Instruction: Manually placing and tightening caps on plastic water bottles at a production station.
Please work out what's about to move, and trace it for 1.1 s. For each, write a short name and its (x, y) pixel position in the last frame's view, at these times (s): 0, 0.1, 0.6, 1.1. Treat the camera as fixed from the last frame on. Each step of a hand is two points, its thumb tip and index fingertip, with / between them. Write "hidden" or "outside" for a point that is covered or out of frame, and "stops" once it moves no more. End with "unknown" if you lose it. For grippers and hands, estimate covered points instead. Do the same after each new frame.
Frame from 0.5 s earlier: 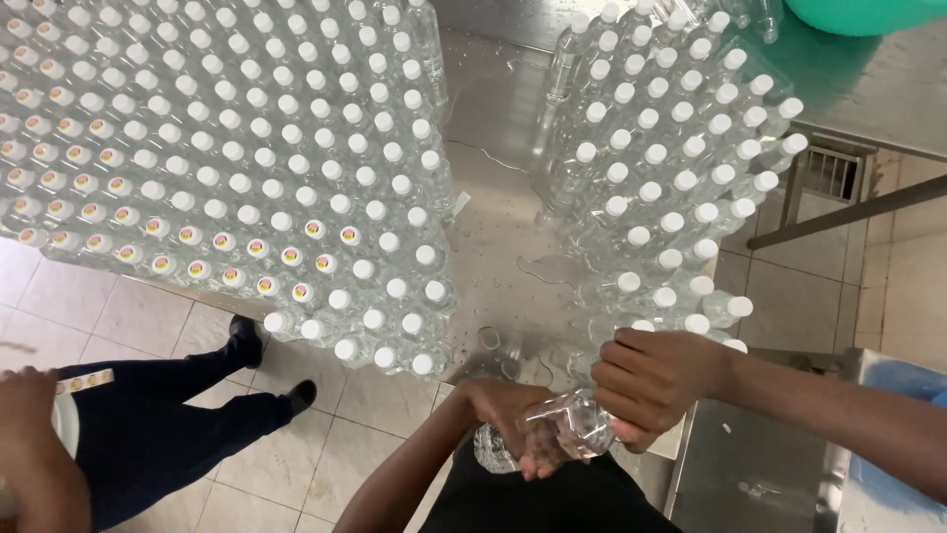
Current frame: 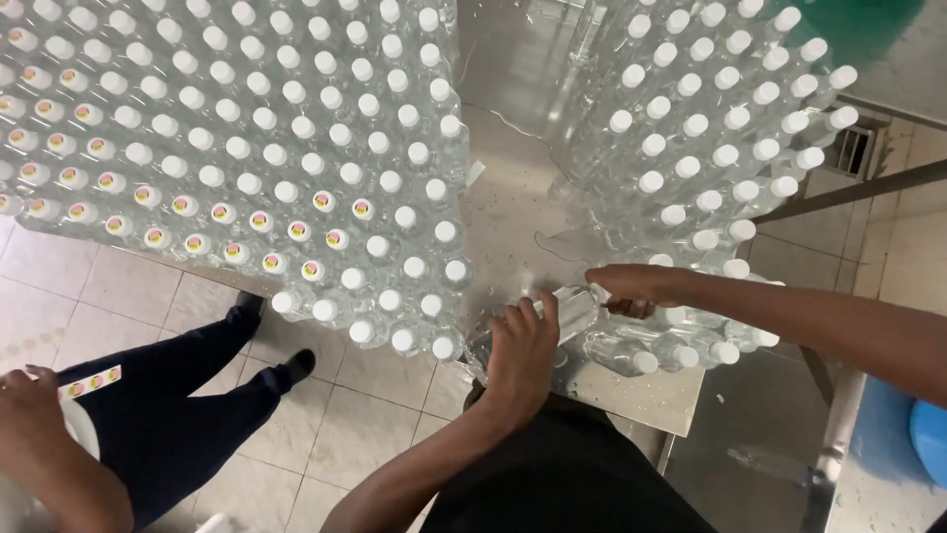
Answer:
clear plastic water bottle with white cap: (545, 323) (545, 303) (459, 191) (469, 182)
left hand: (529, 329)/(534, 294) (536, 318)/(533, 276) (548, 351)/(512, 288) (570, 341)/(554, 284)
right hand: (591, 284)/(610, 295) (579, 256)/(593, 278) (454, 168)/(460, 157) (633, 275)/(643, 250)

